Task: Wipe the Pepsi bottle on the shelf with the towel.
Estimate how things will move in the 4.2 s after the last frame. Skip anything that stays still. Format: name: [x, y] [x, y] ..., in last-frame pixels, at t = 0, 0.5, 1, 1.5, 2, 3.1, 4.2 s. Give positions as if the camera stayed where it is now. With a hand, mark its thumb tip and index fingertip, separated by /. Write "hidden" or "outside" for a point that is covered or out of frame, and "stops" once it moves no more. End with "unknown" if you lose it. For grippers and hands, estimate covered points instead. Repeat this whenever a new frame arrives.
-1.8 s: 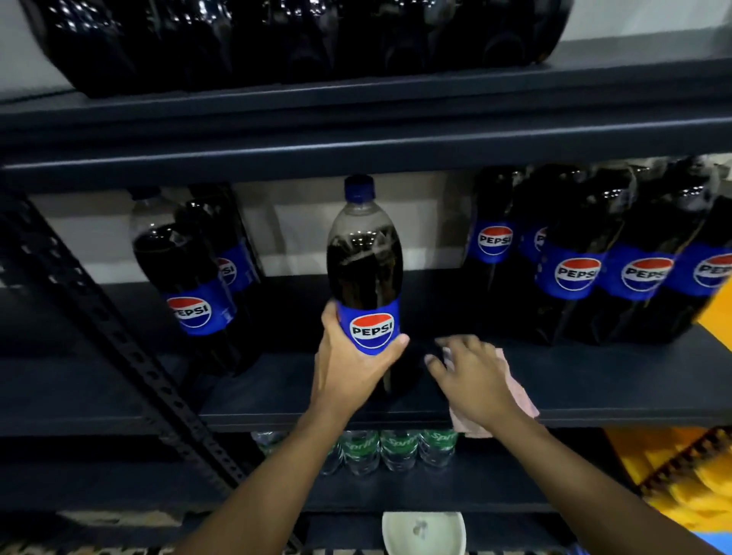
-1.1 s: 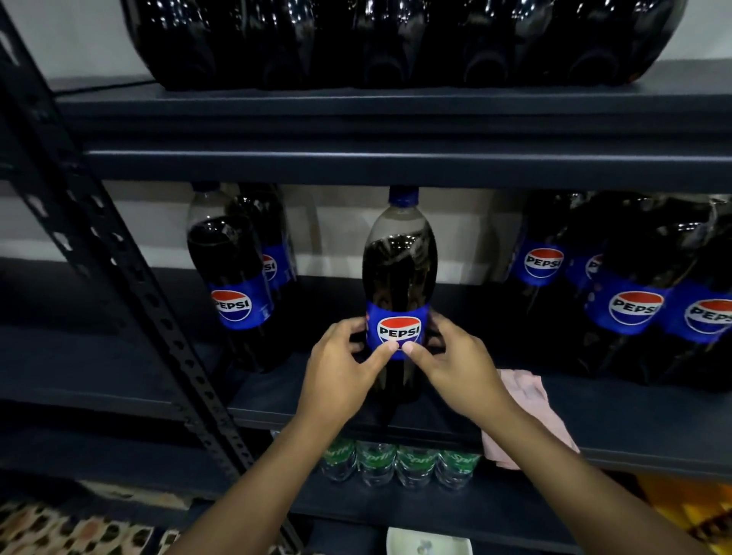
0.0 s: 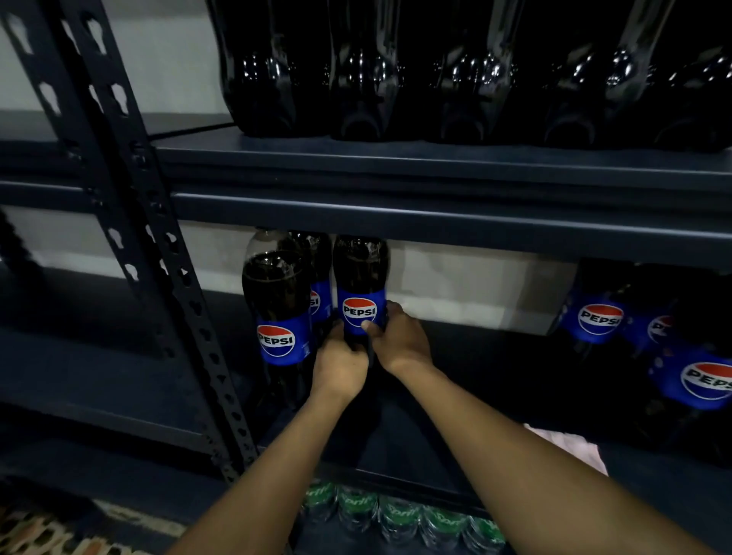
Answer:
large Pepsi bottle: [597, 314] [597, 314] [597, 314] [600, 306] [546, 316] [496, 384] [483, 377]
pink towel: [572, 450] [572, 450] [572, 450] [572, 450] [572, 450] [568, 504] [528, 415]
left hand: [357, 341]/[354, 324] [360, 340]/[354, 329] [468, 365]/[463, 361] [620, 313]/[573, 280] [557, 302]/[535, 295] [510, 401]/[477, 362] [494, 398]/[467, 357]
right hand: [366, 322]/[379, 307] [361, 321]/[373, 305] [489, 366]/[490, 358] [601, 329]/[610, 327] [559, 317]/[570, 317] [527, 450]/[539, 427] [534, 377]/[557, 324]

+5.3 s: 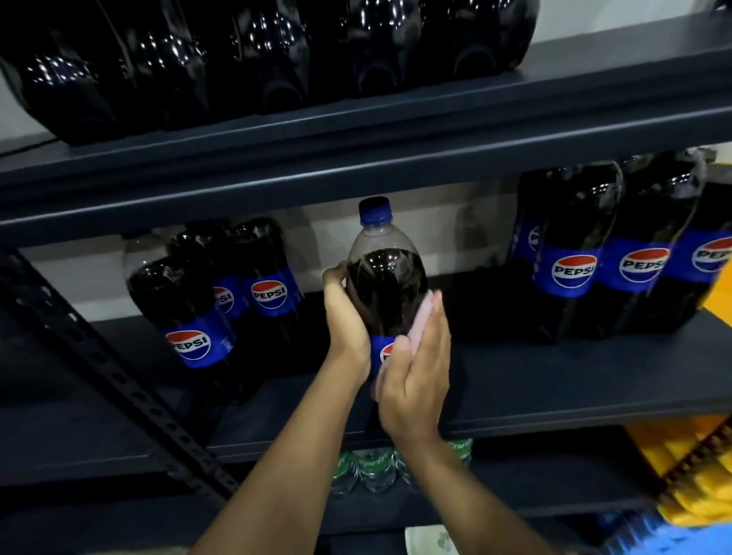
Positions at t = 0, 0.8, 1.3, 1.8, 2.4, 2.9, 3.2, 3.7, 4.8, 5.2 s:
pink towel: [414, 334] [398, 274] [424, 375] [396, 281] [419, 372] [390, 282] [413, 327] [415, 324] [406, 303] [401, 282]
left hand: [344, 267]/[390, 266] [333, 243]/[395, 261] [387, 246]/[390, 261] [356, 242]/[397, 255] [382, 247]/[402, 260] [352, 237]/[398, 254] [404, 245]/[382, 257] [385, 249]/[395, 259] [378, 245]/[397, 256] [392, 257]/[405, 266]
right hand: [406, 332]/[434, 289] [403, 201]/[393, 241] [443, 340]/[429, 315] [403, 202]/[387, 233] [432, 335]/[419, 313] [404, 204]/[380, 216] [420, 303]/[432, 266] [430, 274]/[410, 259] [431, 249]/[412, 229] [412, 252]/[412, 220]

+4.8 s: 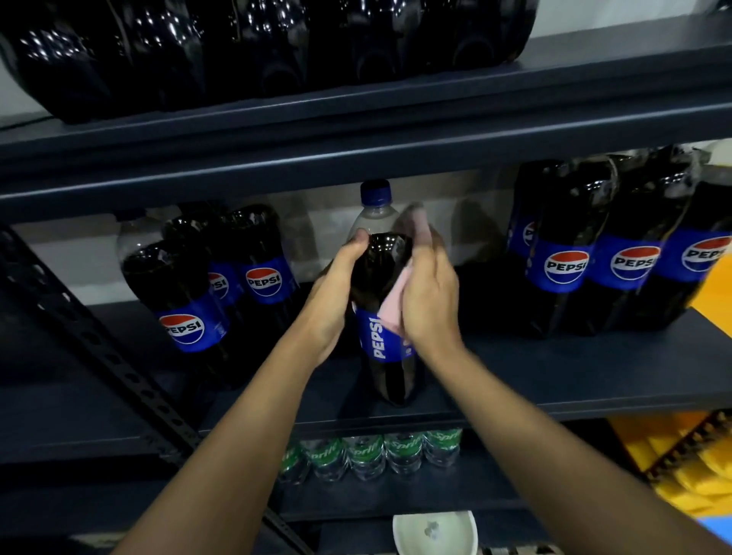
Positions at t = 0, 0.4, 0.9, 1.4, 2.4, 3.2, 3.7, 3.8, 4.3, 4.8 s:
large Pepsi bottle: [382, 298] [378, 296] [383, 298] [384, 300] [383, 299] [387, 301] [432, 308] [433, 312] [391, 313] [362, 302]
pink towel: [399, 292] [394, 271] [403, 344] [388, 268] [397, 284] [455, 347] [505, 322] [516, 321] [495, 371] [496, 380]
left hand: [373, 234]/[391, 246] [386, 245]/[399, 256] [388, 241]/[378, 252] [374, 238]/[400, 251] [372, 238]/[394, 253] [404, 280]/[399, 301] [423, 266]/[463, 297] [429, 272]/[459, 303] [417, 293]/[380, 314] [393, 306]/[345, 307]
right hand: [425, 240]/[407, 220] [406, 242]/[407, 210] [421, 310]/[420, 280] [409, 207]/[386, 213] [417, 222]/[395, 216] [460, 326]/[442, 298] [507, 309]/[496, 286] [521, 308]/[498, 296] [507, 341]/[487, 339] [449, 371]/[459, 354]

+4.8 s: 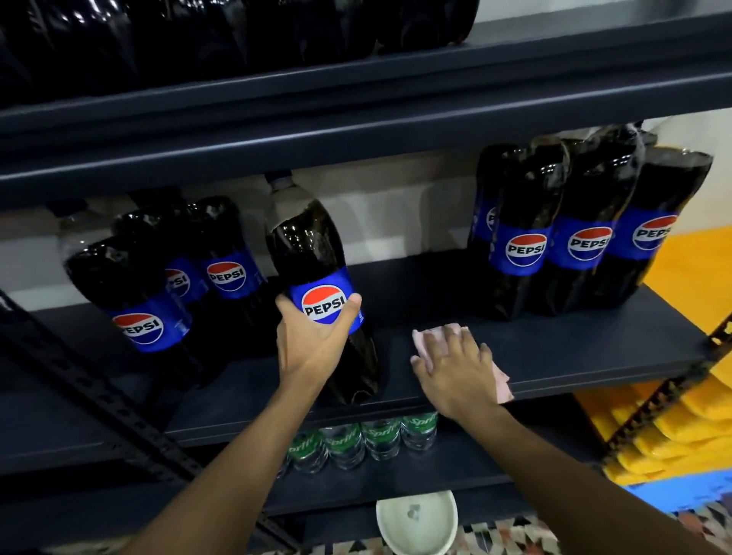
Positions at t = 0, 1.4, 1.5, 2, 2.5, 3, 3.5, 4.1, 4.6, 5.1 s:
large Pepsi bottle: [323, 292] [229, 301] [218, 298] [205, 297] stops
large Pepsi bottle: [524, 235] [524, 235] [524, 235] [524, 235] [524, 235] [524, 235] [520, 231] [453, 237] [352, 269] [339, 291]
left hand: [357, 295]/[309, 298] [247, 351]/[226, 340] [236, 349]/[217, 342] [223, 343]/[209, 345] [220, 342]/[207, 343] [325, 333]/[323, 345] [517, 251]/[495, 237] [470, 245]/[442, 235] [369, 286]/[346, 270] [353, 329]/[320, 303]
right hand: [417, 357]/[428, 340] [258, 355]/[279, 317] [244, 353]/[267, 316] [228, 346]/[252, 311] [227, 344]/[253, 312] [337, 329]/[340, 317] [526, 261]/[546, 244] [467, 255]/[479, 250] [367, 288]/[381, 277] [369, 353]/[377, 312]

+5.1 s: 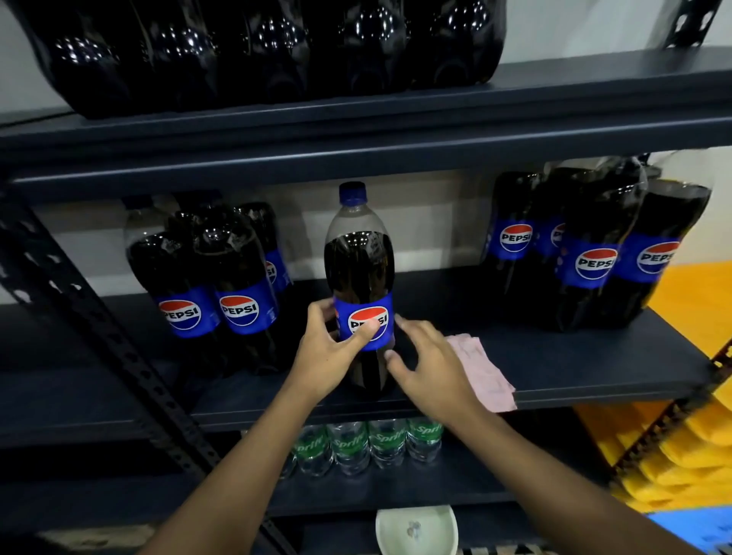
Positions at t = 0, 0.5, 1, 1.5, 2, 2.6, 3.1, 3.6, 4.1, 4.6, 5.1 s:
large Pepsi bottle: [363, 292] [362, 292] [367, 295] [373, 301] [376, 303] stops
pink towel: [480, 373] [469, 373] [413, 359] [357, 245] [355, 241] [397, 361] [388, 261] [406, 353] [383, 263] [407, 354] [390, 270]
left hand: [376, 325]/[345, 302] [377, 324]/[345, 301] [389, 325]/[349, 298] [396, 332]/[359, 297] [334, 244]/[374, 250] [340, 244]/[379, 251] [352, 240]/[386, 248] [378, 252]/[372, 263] [345, 249]/[383, 254] [373, 262]/[360, 276] [344, 253]/[384, 255]
right hand: [387, 350]/[395, 314] [427, 357]/[442, 332] [420, 329]/[422, 303] [361, 200]/[358, 191] [361, 212]/[349, 198] [408, 347]/[423, 313] [400, 200]/[380, 228] [422, 335]/[426, 302] [402, 212]/[384, 209] [417, 337]/[424, 304] [407, 214]/[384, 211]

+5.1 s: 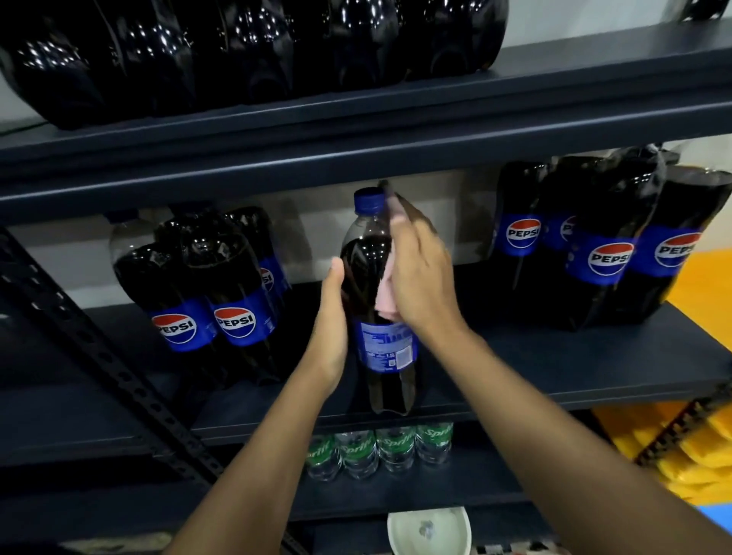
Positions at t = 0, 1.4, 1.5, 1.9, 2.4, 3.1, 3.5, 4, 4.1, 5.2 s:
large Pepsi bottle: [380, 307] [376, 301] [377, 301] [379, 301] [379, 303] [378, 304] [376, 303] [380, 303] [381, 304] [415, 265]
pink towel: [389, 280] [399, 290] [400, 327] [399, 324] [395, 262] [394, 280] [396, 282] [403, 309] [394, 279] [470, 292]
left hand: [340, 261]/[383, 261] [372, 268]/[369, 274] [368, 268]/[363, 278] [362, 263]/[383, 269] [381, 266]/[382, 271] [355, 261]/[384, 264] [368, 264]/[384, 267] [351, 263]/[368, 267] [351, 260]/[373, 262] [427, 237]/[446, 267]
right hand: [406, 218]/[381, 215] [405, 270]/[413, 235] [411, 303]/[418, 268] [419, 293]/[417, 264] [405, 236]/[393, 216] [408, 224]/[383, 216] [405, 262]/[410, 227] [417, 283]/[421, 249] [409, 233]/[396, 212] [479, 299]/[464, 270]

